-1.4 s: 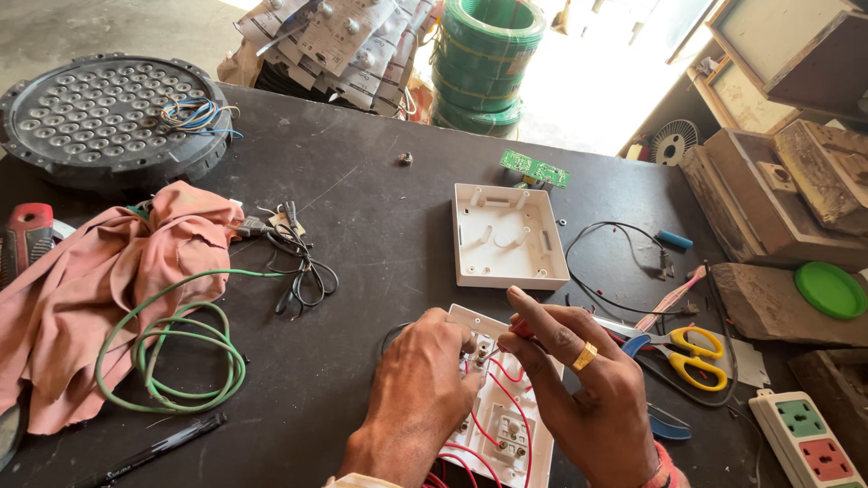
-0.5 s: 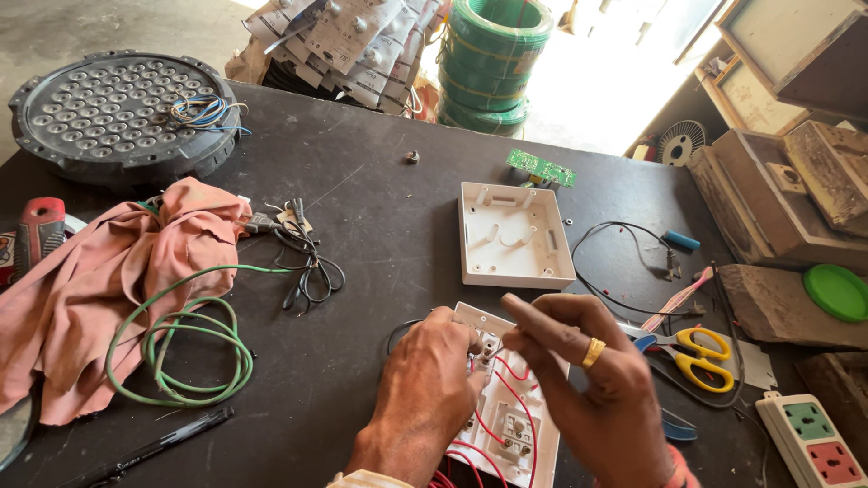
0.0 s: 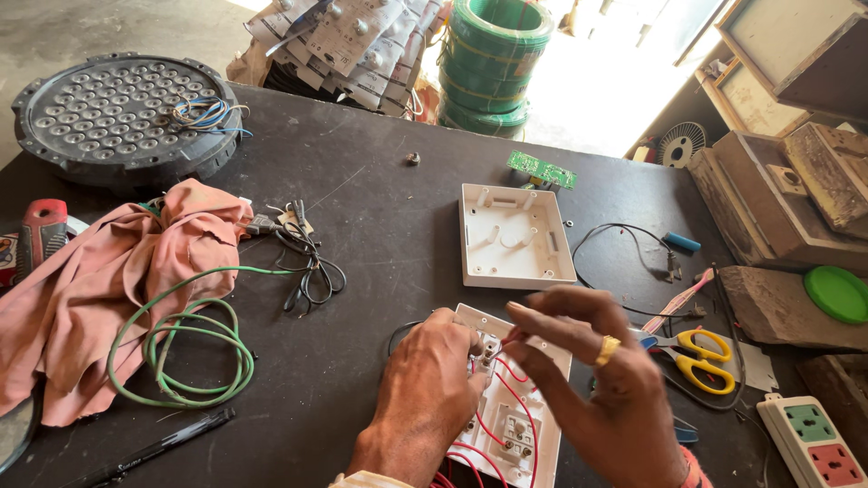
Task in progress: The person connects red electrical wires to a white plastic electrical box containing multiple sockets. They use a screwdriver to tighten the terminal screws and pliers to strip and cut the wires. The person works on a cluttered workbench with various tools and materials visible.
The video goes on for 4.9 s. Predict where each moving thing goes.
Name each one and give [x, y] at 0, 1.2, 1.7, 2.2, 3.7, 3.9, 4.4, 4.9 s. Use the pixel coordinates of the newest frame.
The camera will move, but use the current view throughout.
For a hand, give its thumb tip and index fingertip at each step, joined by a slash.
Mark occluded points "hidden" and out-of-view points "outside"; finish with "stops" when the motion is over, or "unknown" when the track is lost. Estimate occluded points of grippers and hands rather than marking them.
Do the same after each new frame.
red-handled screwdriver: [515, 335] [519, 341] [654, 322] [686, 414] stops
left hand: [487, 380]/[479, 349] [486, 376]/[481, 345] [484, 378]/[478, 346] [488, 381]/[481, 346] [482, 384]/[480, 341] [483, 386]/[479, 337] stops
right hand: [518, 354]/[516, 311] [528, 338]/[523, 306] [664, 304]/[650, 278] [513, 409]/[535, 403] [532, 368]/[523, 360] [545, 341]/[533, 345] [530, 388]/[519, 370] [519, 383]/[511, 366]

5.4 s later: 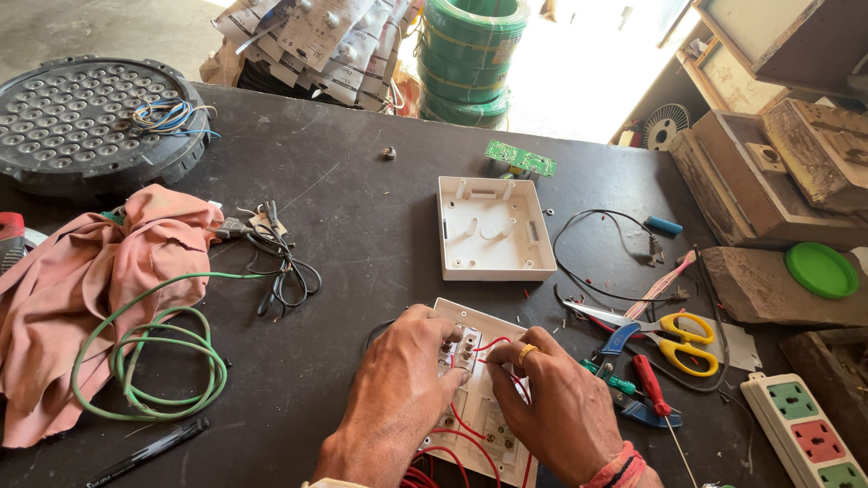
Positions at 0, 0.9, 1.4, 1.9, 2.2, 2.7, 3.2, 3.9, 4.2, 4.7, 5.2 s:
red-handled screwdriver: [658, 399] [658, 399] [658, 399] [658, 399] [658, 399] [658, 399] [662, 404] [495, 332] [495, 331] [489, 335] [486, 341]
right hand: [496, 375]/[492, 358] [496, 370]/[492, 357] [493, 372]/[490, 355] [493, 371]/[488, 353] [492, 371]/[486, 354] [488, 372]/[484, 348] [636, 360]/[653, 347] [527, 327]/[520, 288] [528, 328]/[514, 279] [521, 332]/[502, 288] [508, 332]/[504, 282]

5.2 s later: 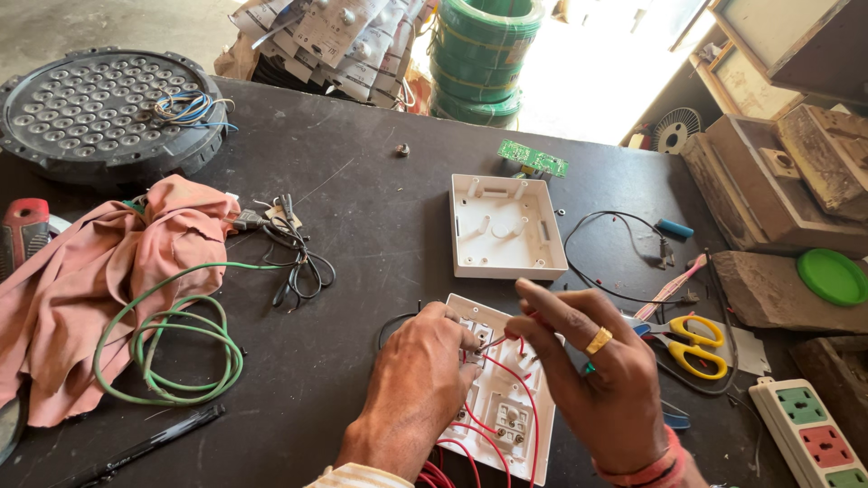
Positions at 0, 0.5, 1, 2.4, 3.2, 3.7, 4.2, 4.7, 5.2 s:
red-handled screwdriver: [513, 332] [508, 335] [512, 331] [505, 318] [508, 340] [516, 329] [522, 311] [519, 308] [555, 299]
long coiled red wire: [445, 469] [444, 470] [446, 470] outside outside outside outside outside outside
right hand: [525, 328]/[523, 278] [521, 325]/[513, 276] [518, 326]/[514, 273] [516, 325]/[505, 275] [514, 321]/[494, 280] [513, 309]/[508, 271] [514, 314]/[516, 275] [515, 320]/[516, 277] [561, 290]/[569, 250]

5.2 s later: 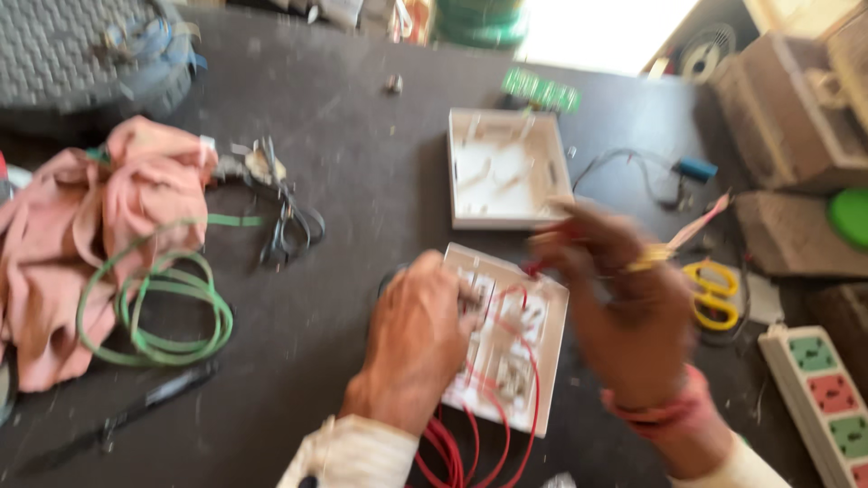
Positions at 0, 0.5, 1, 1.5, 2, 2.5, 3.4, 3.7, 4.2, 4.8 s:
red-handled screwdriver: [542, 258] [623, 351] [623, 351] [623, 351] [623, 351] [667, 278] [705, 318] [724, 338] stops
long coiled red wire: [448, 450] [446, 432] [451, 431] [455, 433] [451, 420] [477, 428] [467, 427] [467, 422] [478, 412] [466, 422]
left hand: [478, 324]/[476, 300] [477, 327]/[474, 297] [476, 325]/[474, 296] [479, 324]/[475, 283] [497, 311]/[512, 289] [531, 334]/[504, 303] [551, 347]/[544, 356] [539, 356]/[535, 359] [531, 338]/[523, 350] [525, 339]/[518, 343]
right hand: [552, 246]/[562, 201] [575, 313]/[591, 305] [512, 330]/[530, 326] [521, 317]/[513, 334] [623, 334]/[649, 337] [652, 297]/[668, 296] [588, 280]/[571, 309] [628, 332]/[620, 273] [608, 374]/[608, 288] [708, 314]/[703, 281]

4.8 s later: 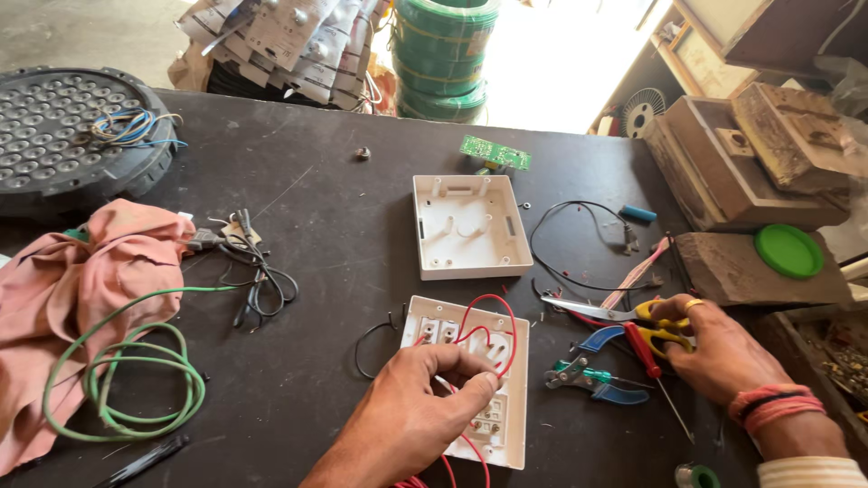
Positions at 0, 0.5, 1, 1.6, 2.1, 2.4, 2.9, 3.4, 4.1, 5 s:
yellow-handled scissors: [635, 317] [631, 324] [688, 319] [555, 451] [523, 439] [511, 428] [506, 425] [510, 432] [692, 379] [649, 366]
long coiled red wire: [437, 472] [459, 456] [420, 467] outside [389, 485] [397, 486] outside outside [376, 473] [371, 392]
left hand: [488, 383]/[484, 388] [500, 388]/[486, 397] [474, 391]/[489, 398] [458, 356]/[461, 360] [454, 363]/[480, 354] [472, 377]/[461, 371] [482, 384]/[472, 384] [487, 382]/[480, 373] [354, 320]/[343, 319] [491, 404]/[538, 371]
right hand: [665, 347]/[657, 317] [650, 351]/[658, 322] [717, 348]/[735, 323] [555, 487]/[566, 485] [546, 457]/[553, 477] [519, 466]/[525, 469] [509, 460]/[506, 462] [513, 465]/[506, 467] [716, 406]/[660, 382] [622, 398]/[654, 397]

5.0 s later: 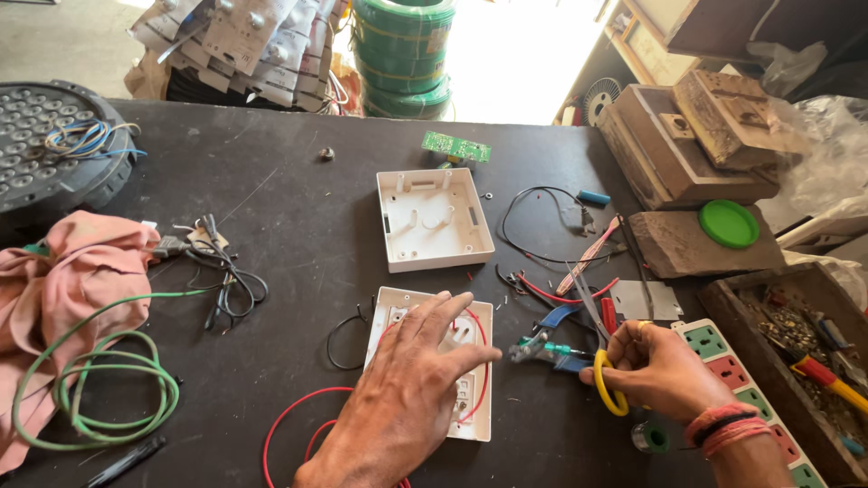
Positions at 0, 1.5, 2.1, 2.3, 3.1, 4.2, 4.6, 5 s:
yellow-handled scissors: [604, 339] [564, 295] stops
blue-handled wire stripper: [545, 347] [579, 275] [534, 268] [534, 303] [493, 347] [477, 340] [497, 332] [518, 294]
short red wire piece: [480, 332] [503, 280] [478, 236] [459, 296] [450, 327] [450, 323] [447, 324] [454, 326]
left hand: [452, 387]/[493, 352] [518, 283]/[506, 292] [479, 248]/[488, 241] [458, 307]/[462, 295] [462, 343]/[461, 337] [453, 334]/[451, 327] [473, 339]/[470, 330] [456, 330]/[456, 329]
right hand: [582, 372]/[612, 368] [579, 286]/[577, 253] [523, 287]/[527, 255] [515, 314]/[509, 310] [474, 345]/[471, 305] [474, 348]/[477, 339] [502, 312]/[500, 312] [511, 303]/[503, 297]

